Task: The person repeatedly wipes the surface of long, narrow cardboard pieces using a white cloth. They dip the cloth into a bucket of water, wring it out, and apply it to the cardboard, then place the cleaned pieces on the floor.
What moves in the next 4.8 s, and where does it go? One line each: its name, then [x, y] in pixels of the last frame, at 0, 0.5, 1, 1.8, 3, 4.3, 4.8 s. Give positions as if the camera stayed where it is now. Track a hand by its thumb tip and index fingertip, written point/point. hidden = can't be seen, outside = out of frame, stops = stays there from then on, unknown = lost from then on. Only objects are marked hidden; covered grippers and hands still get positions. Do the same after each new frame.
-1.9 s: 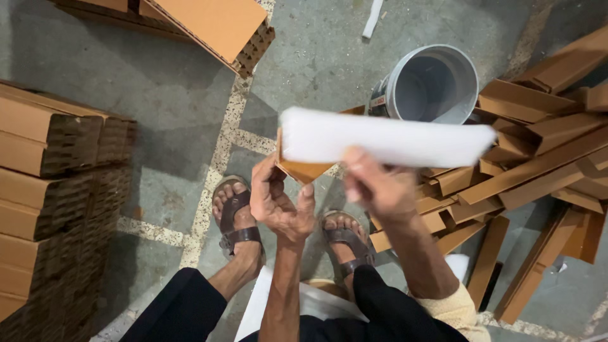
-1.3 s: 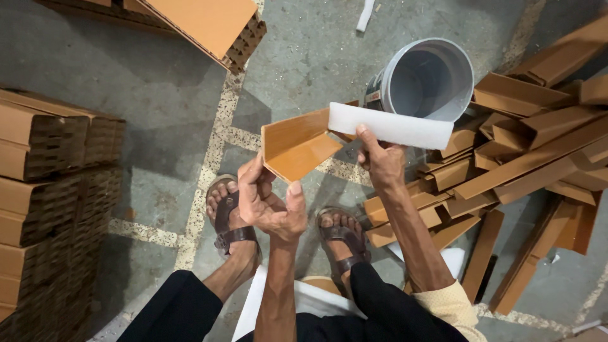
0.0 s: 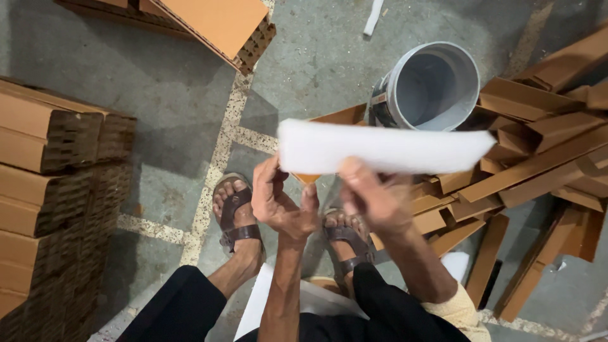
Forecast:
white foam strip: [384, 149] [392, 140] [368, 148] [400, 129] [420, 122] [369, 91] [474, 132]
notched brown cardboard angle piece: [333, 119] [310, 141] [326, 119] [313, 140] [306, 140] [305, 153] [318, 135]
left hand: [309, 180]/[278, 151] [296, 180]/[266, 149] [296, 178]/[265, 149] [271, 181]/[245, 150] [273, 178]/[244, 156] [285, 182]/[258, 152] [286, 172]/[270, 155]
right hand: [349, 165]/[342, 164] [359, 145]/[360, 146] [339, 166]/[339, 165] [371, 148]/[369, 152] [381, 131]/[380, 131] [351, 111]/[347, 123] [480, 146]/[459, 141]

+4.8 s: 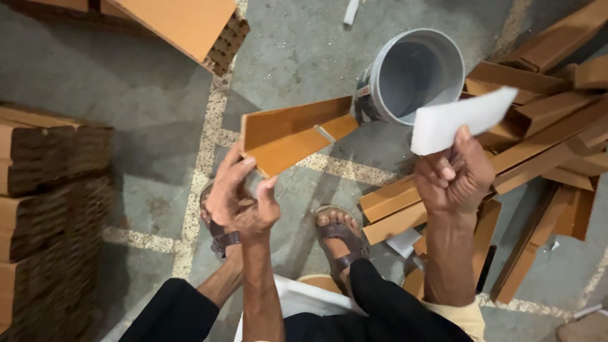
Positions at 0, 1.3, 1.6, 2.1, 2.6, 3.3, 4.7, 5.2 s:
white foam strip: [461, 120] [434, 182] [434, 181] [421, 175] [418, 177] [519, 185] [521, 160] [441, 58]
notched brown cardboard angle piece: [299, 131] [308, 39] [290, 36] [290, 36] outside outside stops
notched brown cardboard angle piece: [394, 197] [394, 197] [394, 197] [394, 197] [394, 197] [416, 186] [342, 161] [286, 202]
left hand: [267, 174]/[248, 156] outside [271, 65]/[247, 45] [249, 122]/[252, 124] [278, 31]/[310, 52] [389, 196]/[370, 192] [271, 165]/[275, 160] [304, 185]/[302, 157]
right hand: [467, 134]/[445, 130] [425, 190]/[418, 191] [425, 188]/[420, 185] [413, 183]/[406, 185] [411, 185]/[403, 188] [515, 192]/[506, 184] [472, 155]/[474, 150] [423, 81]/[425, 64]

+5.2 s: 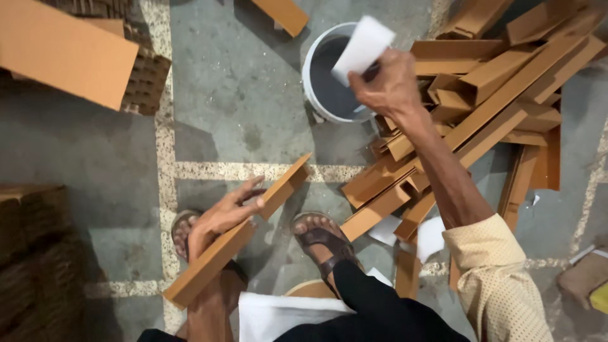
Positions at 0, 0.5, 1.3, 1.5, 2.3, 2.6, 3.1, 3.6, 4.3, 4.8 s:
white foam strip: [363, 50] [428, 73] [431, 71] [425, 72] [434, 85] [417, 80] [350, 52] [363, 58] [406, 50] [400, 78]
notched brown cardboard angle piece: [242, 231] [279, 214] [261, 195] [261, 195] [261, 195] [261, 195] [261, 195] [250, 187] [285, 189] [287, 200]
left hand: [266, 204]/[264, 175] [292, 216]/[271, 161] [301, 136]/[263, 125] [303, 136]/[265, 123] [238, 172]/[190, 177] [239, 171]/[192, 170] [271, 188]/[249, 181] [256, 197]/[241, 180] [273, 169]/[296, 164] [306, 233]/[324, 223]
right hand: [351, 77]/[350, 59] [398, 83]/[407, 68] [397, 76]/[407, 67] [395, 81]/[403, 68] [405, 95]/[415, 80] [394, 94]/[398, 87] [346, 66]/[343, 51] [356, 79]/[356, 74] [409, 57]/[401, 60] [403, 83]/[401, 83]

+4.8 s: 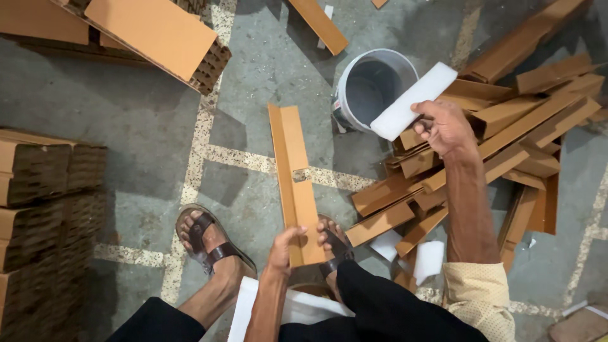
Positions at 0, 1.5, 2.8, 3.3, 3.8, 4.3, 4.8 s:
white foam strip: [413, 101] [458, 61] [428, 93] [451, 102] [464, 129] [441, 75] [435, 81]
notched brown cardboard angle piece: [296, 182] [292, 201] [332, 170] [350, 177] [340, 171] [334, 174] [331, 176]
left hand: [304, 227]/[322, 222] [295, 300]/[306, 255] [294, 228]/[338, 224] [295, 237]/[341, 245] [283, 232]/[330, 242] [273, 239]/[323, 245] [267, 242]/[314, 245]
right hand: [415, 105]/[413, 105] [403, 85]/[409, 73] [425, 96]/[419, 102] [413, 108]/[415, 103] [420, 140]/[420, 144] [403, 82]/[406, 74] [397, 90]/[400, 82]

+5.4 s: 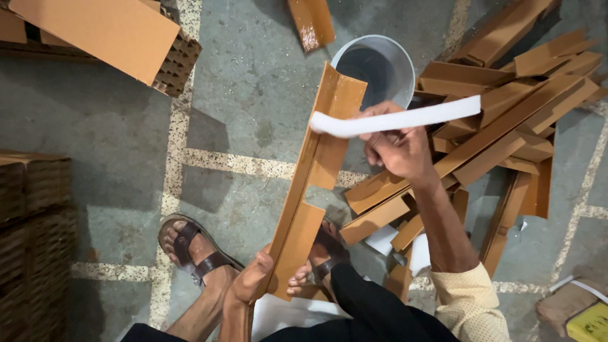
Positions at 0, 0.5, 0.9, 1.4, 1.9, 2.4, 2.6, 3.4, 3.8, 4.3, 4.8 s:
white foam strip: [396, 118] [377, 160] [380, 74] [391, 59] [381, 50] [381, 44] [413, 36] [364, 46] [327, 77] [306, 106] [295, 115]
notched brown cardboard angle piece: [311, 185] [303, 176] [298, 177] [299, 175] [299, 175] [302, 177] [299, 177] [289, 176] [277, 175] [270, 175] [265, 177]
left hand: [256, 254]/[304, 244] [255, 247]/[301, 234] [256, 248]/[296, 219] [257, 248]/[298, 222] [258, 248]/[298, 222] [261, 250]/[296, 218] [261, 248]/[295, 218] [255, 247]/[291, 217] [244, 246]/[285, 220] [243, 230]/[288, 228] [243, 219]/[285, 220]
right hand: [364, 131]/[364, 124] [347, 170]/[344, 162] [353, 90]/[349, 78] [367, 84]/[362, 74] [356, 70]/[348, 61] [359, 61]/[355, 58] [371, 58]/[369, 53] [338, 71]/[336, 69] [308, 104]/[310, 103] [296, 132]/[293, 127] [290, 143]/[291, 144]

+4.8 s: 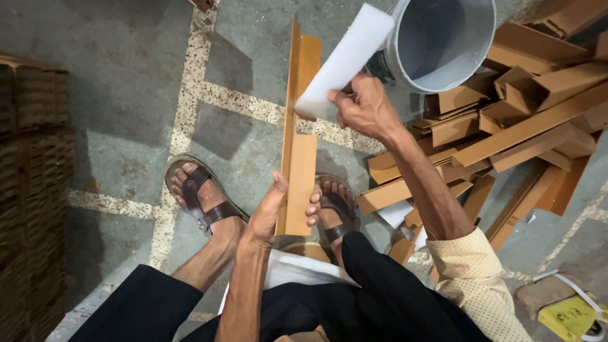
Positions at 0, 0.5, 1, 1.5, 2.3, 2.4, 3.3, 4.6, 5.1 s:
white foam strip: [345, 61] [359, 67] [322, 141] [374, 117] [332, 101] [331, 110] [332, 73] [348, 46] [348, 35]
notched brown cardboard angle piece: [299, 128] [301, 135] [301, 128] [301, 126] [299, 119] [298, 119] [295, 89] stops
left hand: [271, 172]/[312, 180] [270, 168]/[316, 173] [283, 173]/[308, 173] [282, 169]/[304, 174] [284, 170]/[302, 175] [283, 169]/[301, 174] [288, 144]/[301, 139] [290, 144]/[299, 136] [288, 146]/[291, 136]
right hand: [333, 94]/[331, 94] [345, 103]/[342, 106] [327, 152]/[319, 145] [355, 135]/[347, 133] [326, 130]/[324, 121] [330, 140]/[325, 135] [333, 93]/[334, 88] [345, 70]/[345, 64] [349, 64]/[342, 58]

